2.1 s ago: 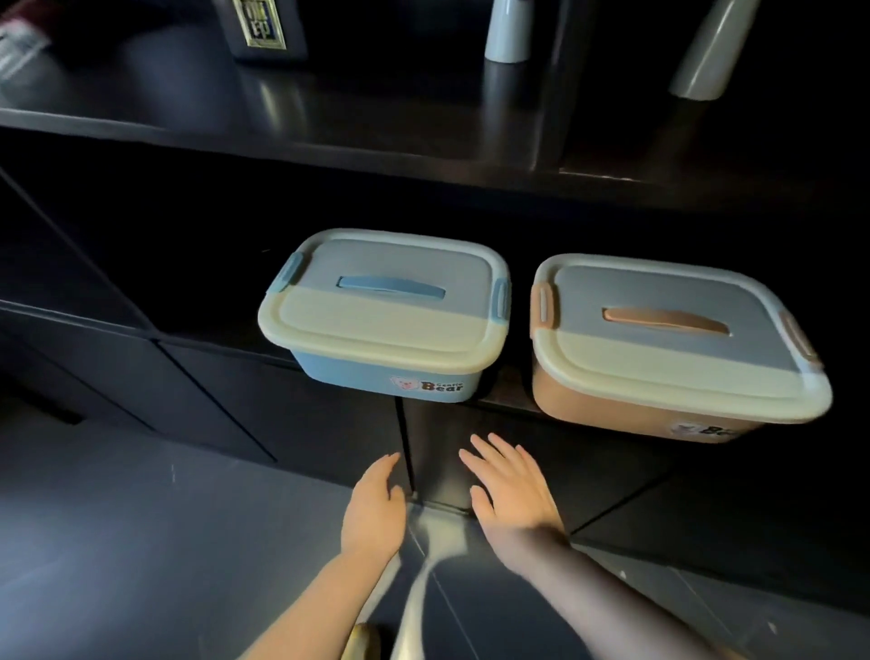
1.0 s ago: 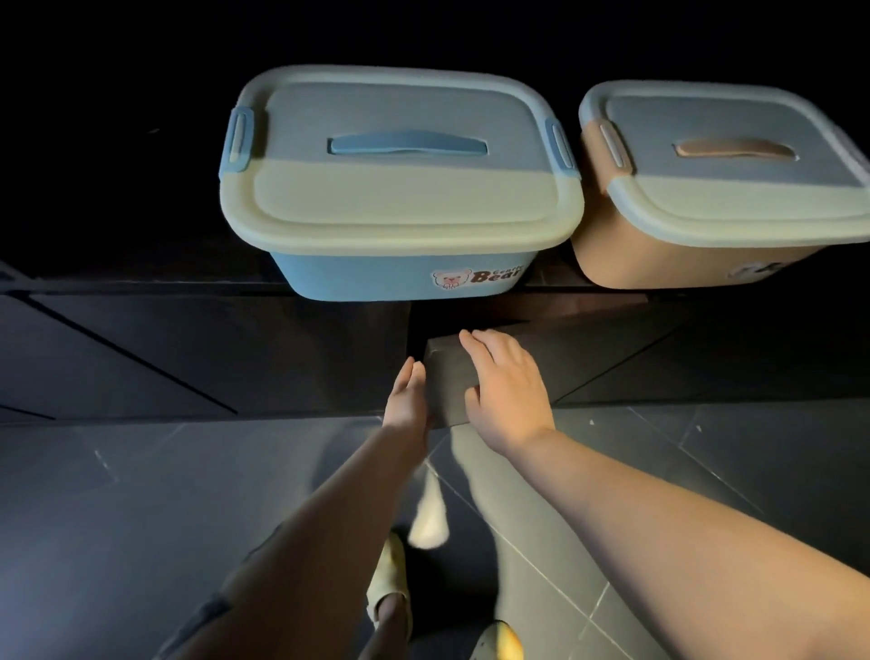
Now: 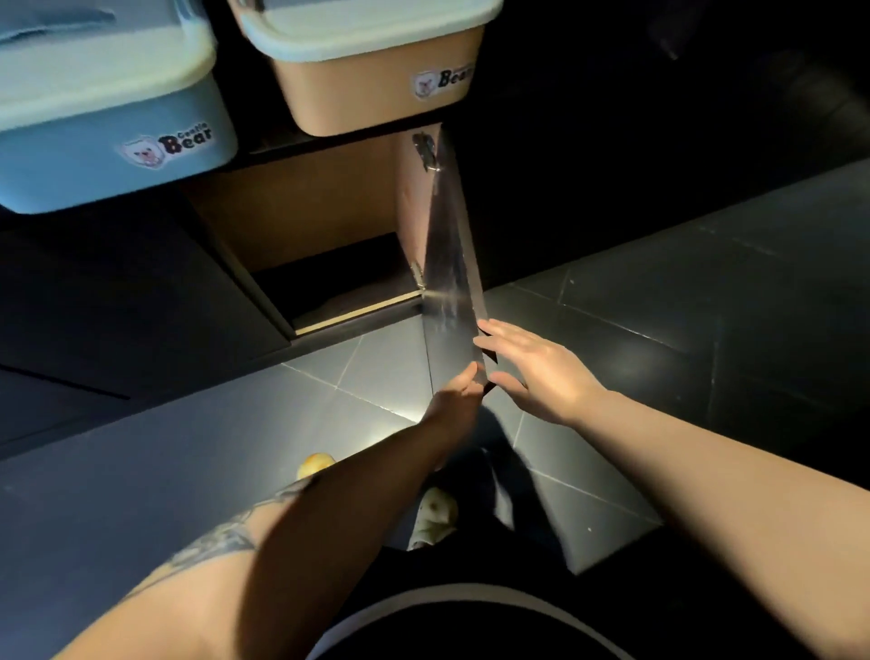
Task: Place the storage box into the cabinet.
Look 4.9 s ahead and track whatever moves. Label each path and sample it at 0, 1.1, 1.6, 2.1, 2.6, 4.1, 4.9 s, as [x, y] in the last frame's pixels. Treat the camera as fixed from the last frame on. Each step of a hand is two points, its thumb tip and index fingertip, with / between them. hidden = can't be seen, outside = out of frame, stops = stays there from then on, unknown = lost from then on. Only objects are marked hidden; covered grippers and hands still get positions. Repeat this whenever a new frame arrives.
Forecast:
blue storage box: [98, 93] [98, 93] [98, 93] [98, 93] [98, 93] [64, 70] [104, 99]
dark cabinet door: [453, 279] [573, 293] stops
dark cabinet door: [122, 306] [122, 306] [77, 316] [69, 340] outside outside outside
left hand: [485, 377]/[492, 369] [143, 281]/[152, 245] [135, 249]/[140, 205] [127, 344]/[116, 305] outside outside outside
right hand: [490, 371]/[475, 335] [246, 299]/[251, 262] [183, 214]/[203, 198] [169, 299]/[171, 318] [12, 541]/[17, 514] [61, 60]/[56, 69] [139, 46]/outside

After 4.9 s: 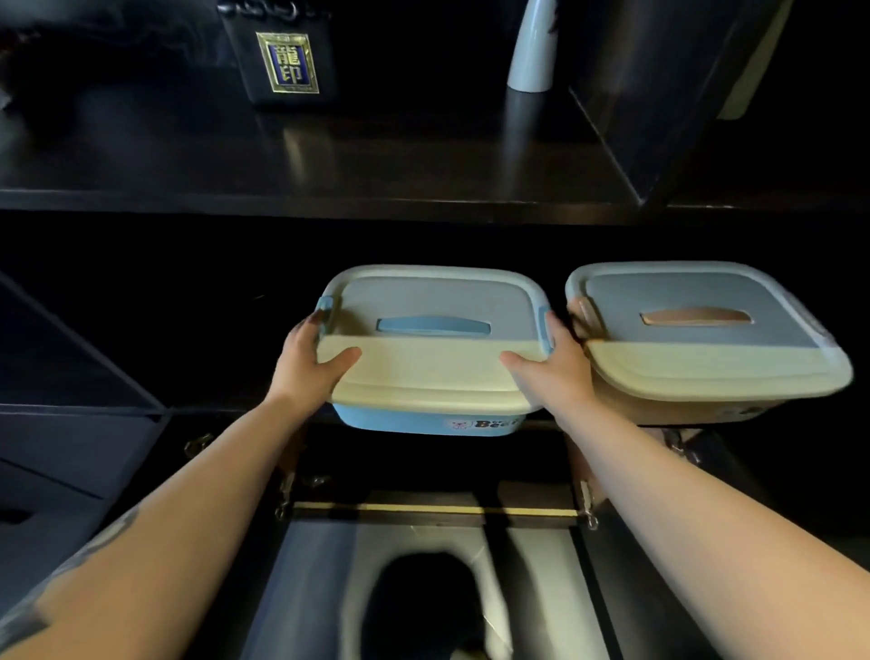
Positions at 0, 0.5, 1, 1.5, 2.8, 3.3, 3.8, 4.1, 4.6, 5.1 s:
blue storage box: [435, 348] [356, 490] [353, 530] [367, 495] [358, 458] stops
orange storage box: [700, 340] [700, 340] [700, 340] [700, 340] [700, 340] [700, 340] [677, 346] [675, 344] [648, 387] [550, 494]
left hand: [358, 349]/[332, 313] [249, 529]/[197, 464] [281, 555]/[262, 509] [328, 511]/[306, 482] [362, 497]/[364, 453] [586, 428]/[582, 373] [654, 347]/[624, 311] [653, 340]/[598, 300] [583, 377]/[542, 320] [464, 527]/[415, 455]
right hand: [504, 351]/[547, 311] [417, 530]/[485, 454] [395, 546]/[435, 497] [396, 502]/[423, 474] [384, 509]/[412, 464] [665, 451]/[699, 407] [752, 340]/[786, 305] [747, 334]/[799, 299] [718, 405]/[792, 381] [615, 536]/[674, 483]

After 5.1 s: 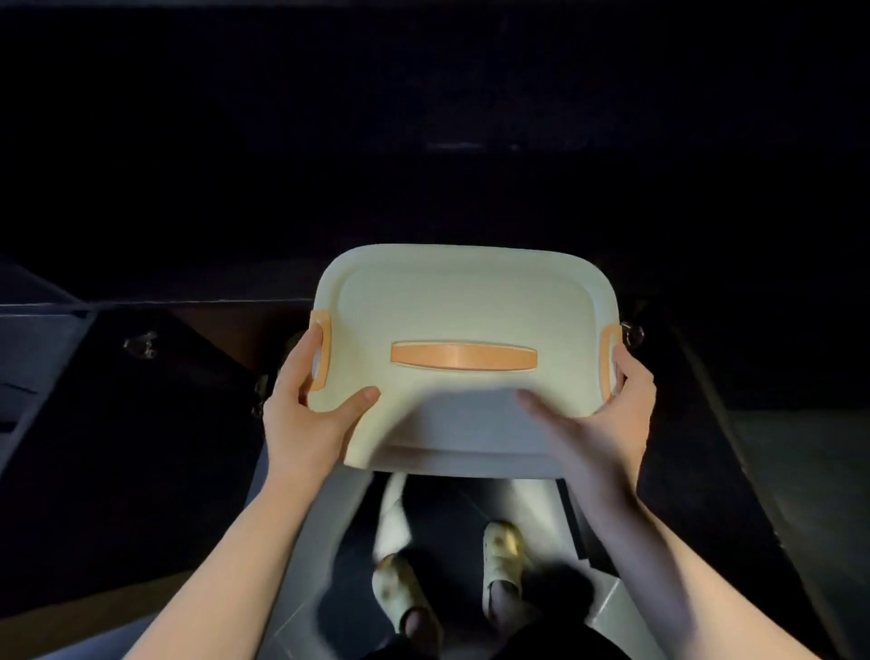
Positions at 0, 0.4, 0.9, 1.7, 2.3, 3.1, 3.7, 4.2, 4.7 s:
orange storage box: [465, 361] [447, 436] [472, 413] [462, 367] [466, 360] stops
dark cabinet door: [129, 456] [129, 456] [129, 456] [129, 456] [129, 456] [129, 456] outside [222, 409] [251, 362]
left hand: [373, 393]/[316, 325] [380, 465]/[340, 421] [429, 434]/[413, 399] [440, 387]/[430, 369] [397, 406]/[382, 389] outside [38, 651]/[39, 659] [354, 479]/[317, 416] [385, 378]/[379, 343]
right hand: [519, 392]/[586, 342] [492, 444]/[535, 400] [504, 418]/[527, 396] [468, 390]/[472, 369] [438, 414]/[438, 393] outside [27, 630]/[47, 600] [356, 416]/[287, 407] [402, 373]/[357, 324]

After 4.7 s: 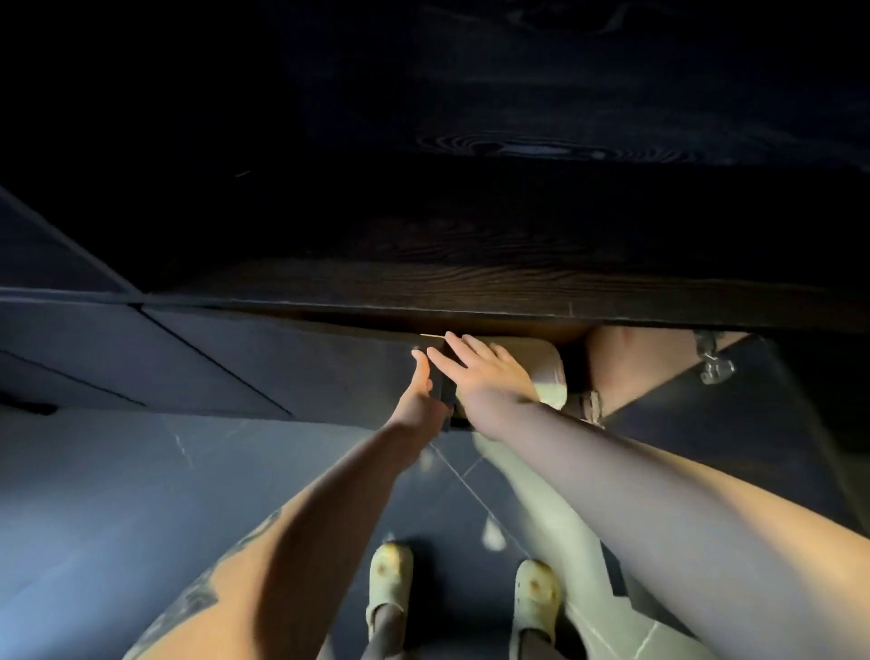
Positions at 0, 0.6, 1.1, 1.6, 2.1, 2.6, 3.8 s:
dark cabinet door: [741, 435] [741, 435] [741, 435] [795, 536] [666, 475] [578, 385] [577, 363]
dark cabinet door: [313, 367] [403, 371] [403, 371] [403, 371] [403, 371] [403, 371] [303, 349]
left hand: [455, 396]/[448, 357] [630, 513]/[663, 477] outside [839, 649]/outside [582, 563]/[617, 528] [450, 400]/[452, 356] [456, 366]/[468, 332]
right hand: [473, 392]/[429, 335] [683, 531]/[694, 467] outside outside [571, 589]/[601, 561] [484, 456]/[509, 396] [488, 386]/[501, 318]

